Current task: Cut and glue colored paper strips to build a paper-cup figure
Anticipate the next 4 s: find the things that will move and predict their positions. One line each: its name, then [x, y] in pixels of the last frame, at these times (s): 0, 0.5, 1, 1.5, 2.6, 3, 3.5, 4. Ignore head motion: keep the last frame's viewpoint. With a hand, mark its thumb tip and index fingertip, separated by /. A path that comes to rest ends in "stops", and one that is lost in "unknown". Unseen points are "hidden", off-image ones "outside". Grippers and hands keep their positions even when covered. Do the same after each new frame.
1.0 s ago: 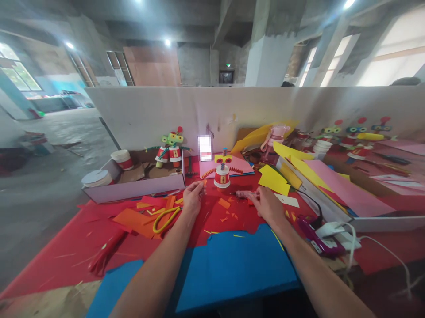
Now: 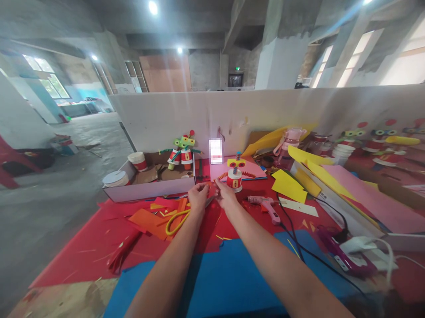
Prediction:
small orange paper piece: hidden hidden hidden hidden [240, 207] [240, 207] [241, 200] [246, 197]
left hand: [209, 184]/[209, 184] [211, 185]/[210, 185] [214, 184]/[212, 183] [210, 187]/[211, 183] [233, 202]/[238, 200] [240, 204]/[241, 207] [239, 202]/[240, 206] [244, 200]/[245, 201]

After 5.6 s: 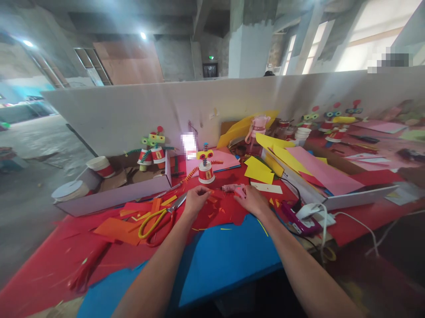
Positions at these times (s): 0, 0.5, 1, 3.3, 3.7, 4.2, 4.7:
pink hot glue gun: [237, 189] [244, 180] [235, 187] [233, 189] stops
small orange paper piece: [212, 192] [211, 189] [210, 190] [208, 188] [215, 182] [237, 164] [231, 160]
left hand: [213, 191]/[211, 193] [212, 190]/[210, 193] [211, 190]/[209, 194] [210, 189]/[206, 190] [215, 184]/[215, 185] [230, 160]/[228, 160] [231, 159]/[224, 151]
right hand: [235, 195]/[240, 191] [241, 193]/[242, 192] [233, 195]/[232, 195] [233, 190]/[239, 191] [215, 184]/[218, 184] [235, 162]/[235, 164] [232, 161]/[230, 163]

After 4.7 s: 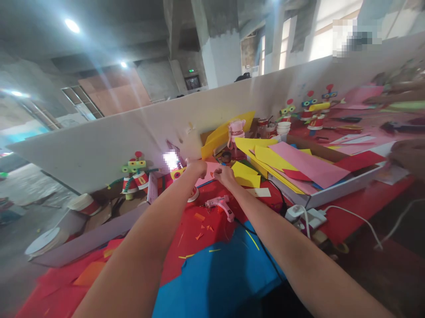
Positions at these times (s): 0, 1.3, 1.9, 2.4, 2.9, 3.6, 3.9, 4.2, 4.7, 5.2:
left hand: [214, 172]/[205, 166] [208, 180]/[204, 175] [198, 163]/[197, 162] [164, 214]/[166, 210] [163, 217]/[167, 212] [161, 217]/[166, 213] [162, 217]/[166, 213] [163, 217]/[167, 214] [164, 218]/[168, 214] [167, 217]/[171, 213]

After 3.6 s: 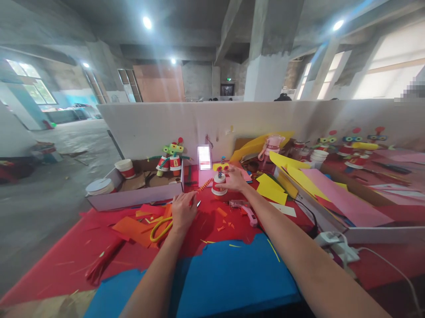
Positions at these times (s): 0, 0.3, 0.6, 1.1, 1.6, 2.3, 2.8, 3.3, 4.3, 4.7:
left hand: [195, 196]/[198, 194] [195, 196]/[198, 194] [196, 196]/[198, 195] [196, 197]/[198, 196] [198, 198]/[201, 196] [215, 212]/[215, 216] [197, 200]/[200, 198] stops
right hand: [216, 187]/[221, 173] [215, 184]/[221, 174] [214, 185]/[221, 176] [217, 186]/[223, 175] [239, 184]/[242, 182] [250, 210]/[251, 201] [229, 196]/[231, 205] [240, 187]/[243, 185] [277, 170]/[282, 163] [313, 153]/[321, 148]

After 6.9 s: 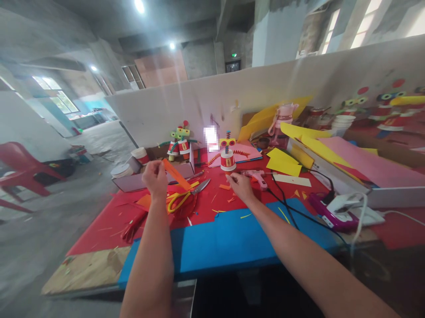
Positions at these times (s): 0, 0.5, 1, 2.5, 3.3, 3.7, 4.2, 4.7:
yellow-handled scissors: [188, 193] [188, 193] [188, 193] [175, 190] [184, 195] [182, 191] [169, 197] [170, 182]
long orange paper strip: [177, 175] [172, 167] [178, 173] [183, 181] stops
red paper rectangle: hidden hidden hidden [168, 220] [190, 216] [189, 223] [174, 247] [174, 247]
orange paper sheet: [145, 201] [145, 201] [145, 201] [145, 201] [154, 211] [150, 212] [149, 213] [147, 214]
left hand: [162, 163]/[163, 163] [161, 169]/[157, 171] [171, 171]/[168, 166] [179, 187]/[185, 180] [186, 202]/[189, 197] [184, 194]/[188, 191] [172, 199]/[176, 197] [176, 186]/[179, 181]

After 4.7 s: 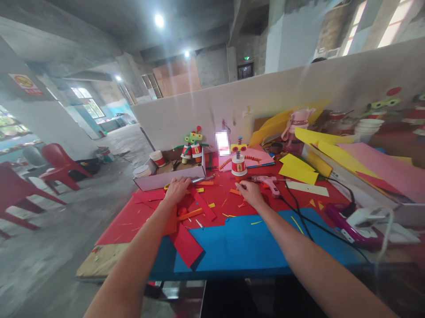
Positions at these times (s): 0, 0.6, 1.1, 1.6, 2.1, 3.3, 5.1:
red paper strip: [203, 203] [203, 203] [203, 203] [203, 203] [203, 203] [203, 203] [210, 186]
yellow paper strip: hidden hidden hidden hidden hidden [197, 211] [205, 170]
left hand: [189, 187]/[192, 182] [200, 183]/[202, 185] [202, 181]/[203, 184] [197, 160]/[195, 160] [210, 179]/[211, 178] [178, 240]/[191, 227] [196, 177]/[203, 177]
right hand: [236, 184]/[241, 192] [236, 183]/[239, 192] [236, 183]/[239, 192] [237, 181]/[240, 190] [242, 179]/[242, 185] [227, 210]/[226, 199] [233, 193]/[232, 196]

